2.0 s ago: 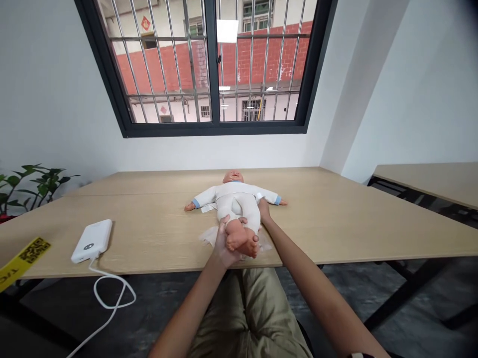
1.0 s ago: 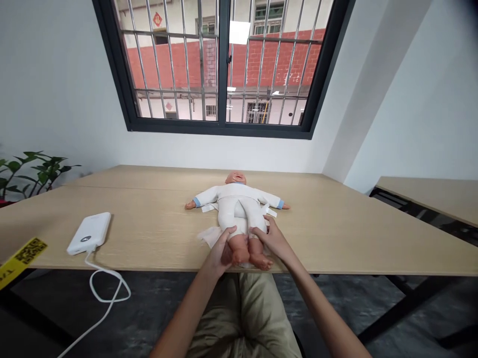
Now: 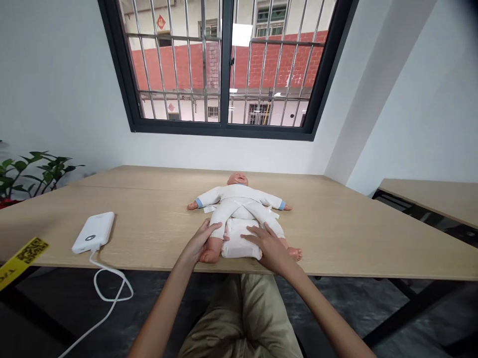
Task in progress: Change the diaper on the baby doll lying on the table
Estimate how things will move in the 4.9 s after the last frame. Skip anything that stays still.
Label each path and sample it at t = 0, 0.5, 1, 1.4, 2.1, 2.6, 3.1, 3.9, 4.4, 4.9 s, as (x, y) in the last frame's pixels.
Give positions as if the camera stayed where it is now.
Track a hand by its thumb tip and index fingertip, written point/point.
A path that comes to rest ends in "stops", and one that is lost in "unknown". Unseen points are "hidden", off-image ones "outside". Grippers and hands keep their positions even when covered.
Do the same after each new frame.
white disposable diaper: (241, 237) (246, 227) (242, 203) (241, 206) (239, 207) stops
left hand: (223, 223)/(220, 218) (230, 226)/(241, 222) (234, 198)/(235, 200) (236, 198)/(227, 204) (225, 192)/(222, 191) (258, 210)/(255, 200) (259, 214)/(261, 201) (259, 233)/(270, 215) (259, 227)/(266, 212) (253, 202)/(252, 192)
right hand: (260, 250)/(242, 236) (261, 237)/(250, 232) (260, 208)/(254, 203) (255, 203)/(251, 204) (255, 202)/(258, 205) (256, 201)/(256, 203) (258, 195)/(258, 202) (257, 200)/(257, 204) (269, 192)/(266, 199) (264, 206)/(271, 214)

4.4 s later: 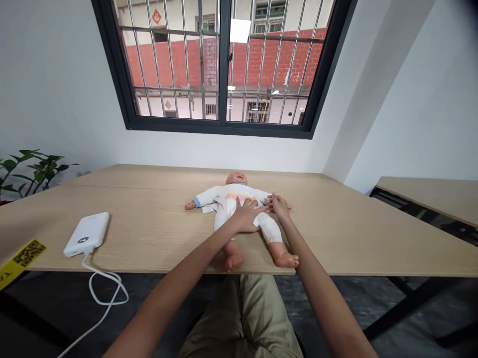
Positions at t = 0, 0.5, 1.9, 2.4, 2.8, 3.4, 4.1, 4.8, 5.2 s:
left hand: (259, 227)/(265, 211) (252, 201)/(251, 192) (255, 223)/(262, 212) (256, 227)/(264, 212) (257, 228)/(263, 217) (257, 226)/(259, 203) (259, 227)/(255, 203) (256, 211)/(248, 200) (245, 198)/(241, 194)
right hand: (268, 191)/(265, 198) (264, 205)/(271, 213) (250, 196)/(248, 193) (252, 201)/(253, 194) (251, 199)/(251, 194) (251, 201)/(253, 194) (252, 201)/(250, 199) (255, 198)/(251, 195) (252, 200)/(249, 200)

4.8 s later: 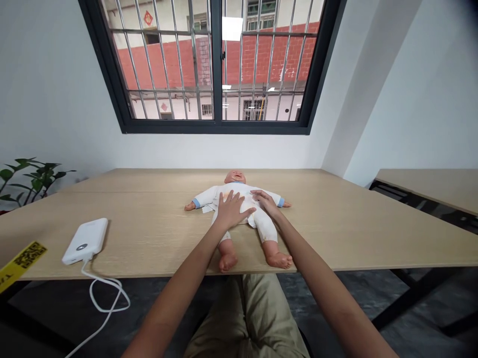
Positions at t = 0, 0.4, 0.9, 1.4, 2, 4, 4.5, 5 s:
left hand: (255, 209)/(247, 199) (244, 197)/(239, 193) (208, 203)/(211, 200) unknown
right hand: (254, 197)/(249, 194) (251, 198)/(248, 199) (255, 195)/(250, 193) (258, 193)/(255, 191) (258, 193)/(256, 193) (256, 194)/(256, 194) (255, 194)/(254, 192) (220, 201)/(220, 198)

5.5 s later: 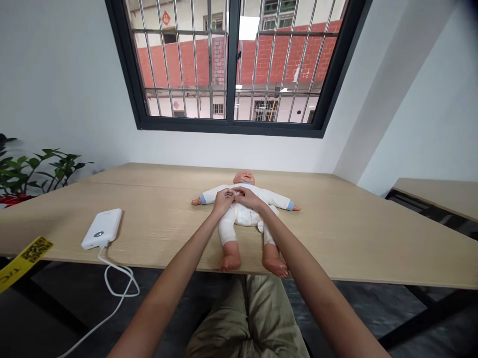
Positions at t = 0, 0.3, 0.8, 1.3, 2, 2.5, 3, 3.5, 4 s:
left hand: (239, 194)/(236, 196) (241, 197)/(239, 198) (241, 203)/(239, 199) (238, 203)/(238, 197) (237, 199)/(230, 193) unknown
right hand: (235, 199)/(230, 193) (240, 193)/(238, 189) (243, 195)/(244, 187) (240, 197)/(241, 190) (256, 186)/(254, 181) (262, 193)/(261, 190) (255, 203)/(259, 206) (255, 200)/(260, 204) (257, 199)/(258, 202)

